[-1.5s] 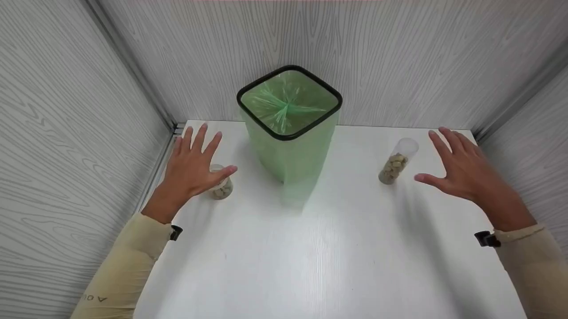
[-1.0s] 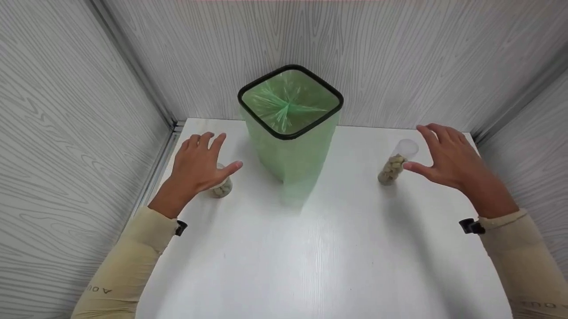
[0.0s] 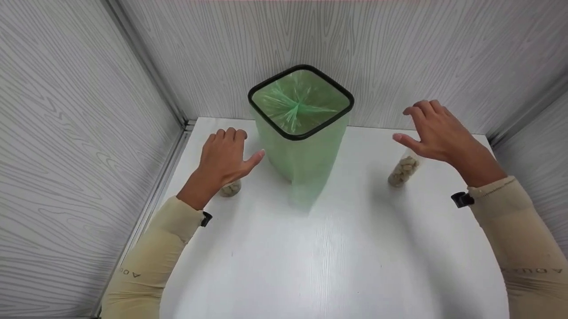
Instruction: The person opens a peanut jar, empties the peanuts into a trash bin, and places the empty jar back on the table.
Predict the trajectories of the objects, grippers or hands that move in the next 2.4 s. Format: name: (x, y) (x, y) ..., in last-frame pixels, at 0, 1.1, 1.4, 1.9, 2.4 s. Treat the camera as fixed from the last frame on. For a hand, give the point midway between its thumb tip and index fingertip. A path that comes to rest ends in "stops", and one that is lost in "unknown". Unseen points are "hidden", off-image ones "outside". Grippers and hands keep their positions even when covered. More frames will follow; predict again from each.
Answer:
left hand: (248, 142) (265, 131) (263, 130) (264, 125) (269, 123)
right hand: (397, 122) (381, 99) (373, 94) (360, 87) (346, 83)

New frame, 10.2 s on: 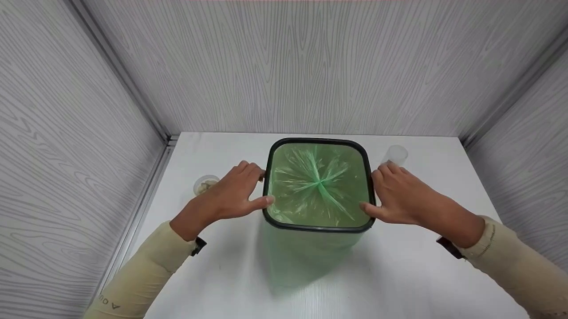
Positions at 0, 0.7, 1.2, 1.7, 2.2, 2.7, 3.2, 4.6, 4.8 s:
left hand: (265, 184) (261, 181) (253, 173) (245, 168) (234, 167) (222, 168) (210, 169) (203, 182) (204, 183)

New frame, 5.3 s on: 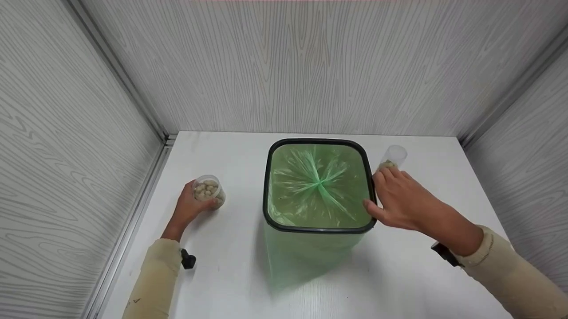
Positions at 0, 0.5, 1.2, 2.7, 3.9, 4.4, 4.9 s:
short wide clear peanut jar: (209, 191) (208, 191) (209, 191) (214, 185) (223, 171) (225, 167) (225, 163)
left hand: (203, 185) (204, 188) (206, 187) (212, 180) (221, 166) (224, 163) (225, 160)

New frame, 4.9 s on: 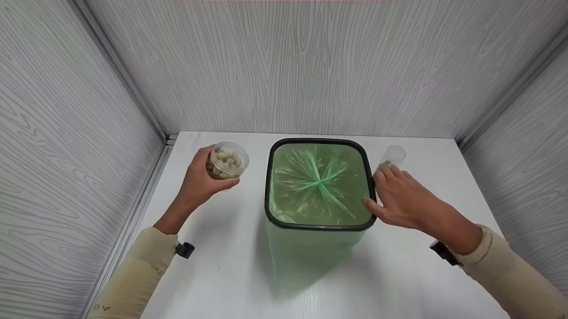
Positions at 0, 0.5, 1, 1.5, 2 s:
short wide clear peanut jar: (227, 161) (229, 157) (234, 155) (243, 153) (249, 151)
left hand: (227, 159) (229, 156) (234, 153) (242, 151) (248, 148)
right hand: (368, 190) (368, 189) (370, 188) (368, 185) (359, 175)

